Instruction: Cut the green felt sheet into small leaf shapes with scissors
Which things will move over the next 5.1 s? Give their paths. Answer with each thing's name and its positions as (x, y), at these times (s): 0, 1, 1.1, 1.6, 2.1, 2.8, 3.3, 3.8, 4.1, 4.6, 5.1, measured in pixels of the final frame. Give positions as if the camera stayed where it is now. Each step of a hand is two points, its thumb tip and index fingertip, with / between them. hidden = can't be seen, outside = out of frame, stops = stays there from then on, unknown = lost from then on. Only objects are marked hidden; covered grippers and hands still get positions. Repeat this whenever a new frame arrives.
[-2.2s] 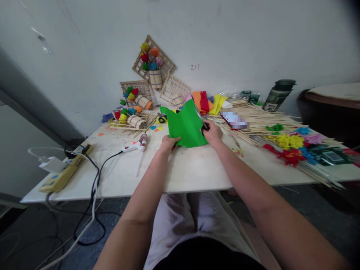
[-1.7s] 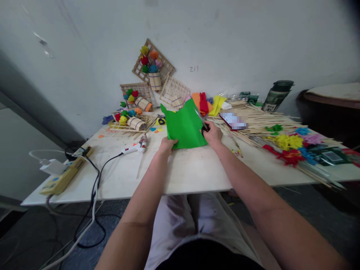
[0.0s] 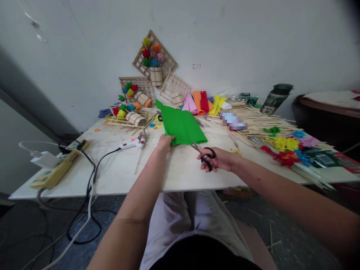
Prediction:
black-handled scissors: (203, 154) (194, 151) (193, 150) (194, 148) (194, 148) (193, 147) (194, 147) stops
right hand: (197, 148)/(198, 158) (190, 144)/(189, 153) (190, 144)/(189, 152) (190, 141)/(191, 150) (190, 142)/(191, 150) (189, 140)/(189, 149) (190, 140)/(190, 149) (190, 139)/(190, 147) (190, 137)/(190, 146) (188, 138)/(190, 146) (187, 142)/(193, 140)

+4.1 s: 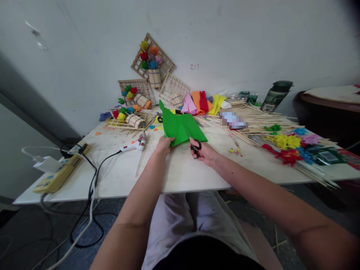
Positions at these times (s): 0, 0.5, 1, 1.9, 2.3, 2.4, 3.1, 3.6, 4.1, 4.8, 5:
black-handled scissors: (193, 146) (194, 146) (194, 145) (193, 141) (194, 141) (193, 141) (192, 139) (191, 138) (191, 139) (189, 136) (189, 136)
right hand: (189, 138)/(190, 146) (188, 139)/(190, 147) (187, 143)/(193, 141) (189, 134)/(189, 144) (189, 134)/(190, 143) (188, 135)/(190, 143) (187, 135)/(190, 141) (187, 133)/(188, 141) (185, 133)/(188, 140) stops

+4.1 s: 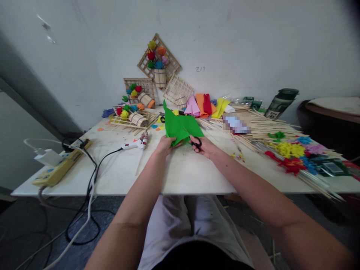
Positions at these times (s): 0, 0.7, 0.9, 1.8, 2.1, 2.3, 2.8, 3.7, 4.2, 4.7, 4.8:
left hand: (178, 139)/(176, 133) (178, 138)/(177, 133) (179, 138)/(178, 133) (179, 138)/(179, 133) (180, 138)/(179, 133) (180, 138)/(180, 133) (180, 138)/(180, 133) (152, 124)/(168, 125) (175, 130)/(174, 128) (177, 133)/(176, 129) (177, 133)/(176, 129)
right hand: (188, 134)/(191, 142) (188, 132)/(189, 140) (188, 132)/(189, 140) (188, 130)/(189, 139) (189, 129)/(189, 138) (188, 128)/(188, 138) (187, 127)/(187, 137) (190, 132)/(193, 140) (189, 135)/(193, 142) (187, 134)/(191, 140) (187, 133)/(190, 140)

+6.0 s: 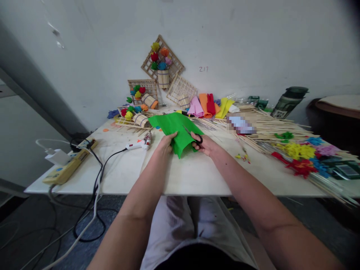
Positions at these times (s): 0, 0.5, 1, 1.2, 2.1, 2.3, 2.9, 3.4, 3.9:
right hand: (188, 131)/(193, 139) (186, 131)/(190, 139) (187, 131)/(192, 139) (186, 131)/(190, 139) (186, 131)/(192, 138) (187, 130)/(191, 137) (186, 128)/(188, 136) stops

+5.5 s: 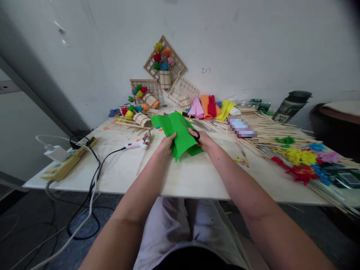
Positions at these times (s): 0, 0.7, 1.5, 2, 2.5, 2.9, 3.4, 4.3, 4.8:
green felt sheet: (178, 133) (179, 140) stops
left hand: (177, 133)/(178, 131) (166, 126)/(171, 126) (178, 132)/(175, 128) (178, 132)/(175, 129) (176, 131)/(174, 128) stops

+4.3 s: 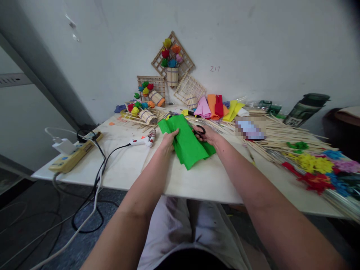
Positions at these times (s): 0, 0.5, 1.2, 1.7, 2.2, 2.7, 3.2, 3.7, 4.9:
black-handled scissors: (197, 130) (196, 130) (196, 130) (194, 127) (193, 127) (193, 125) (193, 125) (194, 125) (199, 121)
left hand: (181, 129)/(179, 126) (181, 129)/(179, 127) (181, 129)/(179, 127) (181, 130)/(180, 127) (181, 130)/(179, 127) (182, 130)/(181, 128) (182, 130)/(180, 127) (182, 131)/(179, 127) (171, 127)/(170, 122)
right hand: (192, 125)/(194, 132) (188, 125)/(193, 130) (190, 125)/(194, 130) (188, 122)/(191, 128) (186, 121)/(192, 128) (185, 120)/(189, 125) (185, 121)/(191, 125) (187, 121)/(191, 124) (193, 125)/(199, 123)

